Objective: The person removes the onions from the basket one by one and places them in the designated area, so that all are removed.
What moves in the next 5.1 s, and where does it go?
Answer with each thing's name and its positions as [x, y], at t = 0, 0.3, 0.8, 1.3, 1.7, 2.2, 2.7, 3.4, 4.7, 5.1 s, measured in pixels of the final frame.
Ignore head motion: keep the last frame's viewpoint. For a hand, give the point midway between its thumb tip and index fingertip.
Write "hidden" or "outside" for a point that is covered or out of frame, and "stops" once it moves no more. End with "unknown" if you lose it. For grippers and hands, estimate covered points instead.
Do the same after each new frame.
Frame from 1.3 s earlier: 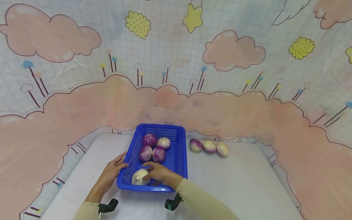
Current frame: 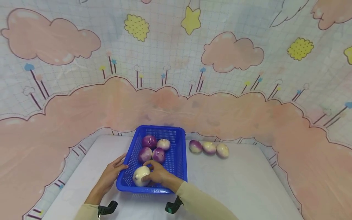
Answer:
white onion: [142, 176] [143, 174] [145, 171] [153, 164] [165, 159] [183, 154] [201, 149] [218, 147] [238, 152] [238, 154]
right hand: [139, 173] [141, 171] [144, 167] [152, 162] [165, 157] [183, 152] [201, 148] [219, 146] [239, 150] [239, 153]

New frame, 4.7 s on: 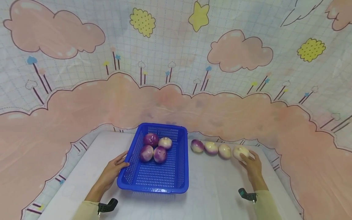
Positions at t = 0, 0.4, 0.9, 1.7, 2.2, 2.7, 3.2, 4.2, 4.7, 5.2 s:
right hand: [242, 151] [242, 154] [240, 155] [248, 152] [241, 147] [224, 149] [208, 148] [173, 148] [162, 145] [155, 146]

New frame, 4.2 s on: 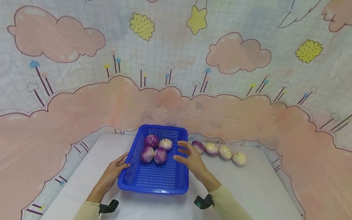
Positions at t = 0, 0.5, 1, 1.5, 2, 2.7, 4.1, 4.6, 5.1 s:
purple and white onion: [161, 156] [161, 156] [161, 156] [160, 156] [161, 157] [161, 152] [167, 148] [176, 146] [185, 147]
right hand: [172, 149] [162, 146] [155, 147] [154, 150] [153, 155] [153, 150] [163, 144] [172, 142] [183, 143]

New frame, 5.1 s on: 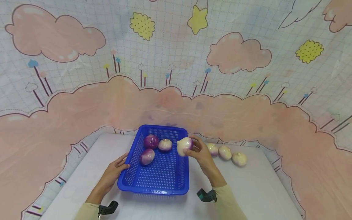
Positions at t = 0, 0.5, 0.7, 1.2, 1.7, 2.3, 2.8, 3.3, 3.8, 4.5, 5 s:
purple and white onion: [185, 147] [196, 149] [199, 151] [202, 155] [200, 159] [198, 162] stops
right hand: [183, 143] [193, 146] [196, 149] [199, 153] [197, 157] [195, 159] [197, 160] [201, 159] [204, 154] [201, 149] [195, 146]

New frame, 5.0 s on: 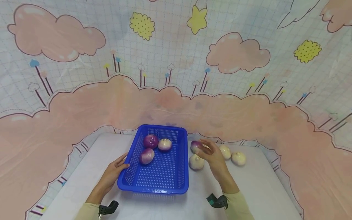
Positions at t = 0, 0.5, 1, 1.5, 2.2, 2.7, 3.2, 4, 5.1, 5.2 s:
purple onion: [147, 156] [147, 156] [147, 156] [147, 156] [147, 156] [147, 156] [147, 156] [147, 156] [149, 148] [149, 148]
right hand: [194, 146] [182, 143] [167, 143] [154, 144] [148, 146] [147, 149] [145, 152] [143, 153] [147, 144] [147, 144]

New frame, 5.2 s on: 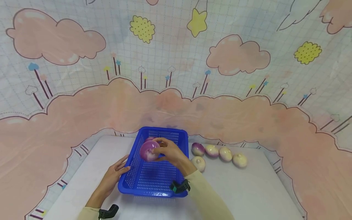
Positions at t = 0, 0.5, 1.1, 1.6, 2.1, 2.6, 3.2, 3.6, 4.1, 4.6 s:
purple onion: [150, 151] [157, 153] [170, 157] [180, 158] [192, 159] [206, 159] [215, 161] [216, 163] [215, 165] [214, 166]
right hand: [148, 147] [155, 149] [169, 153] [179, 154] [191, 156] [205, 156] [214, 158] [215, 160] stops

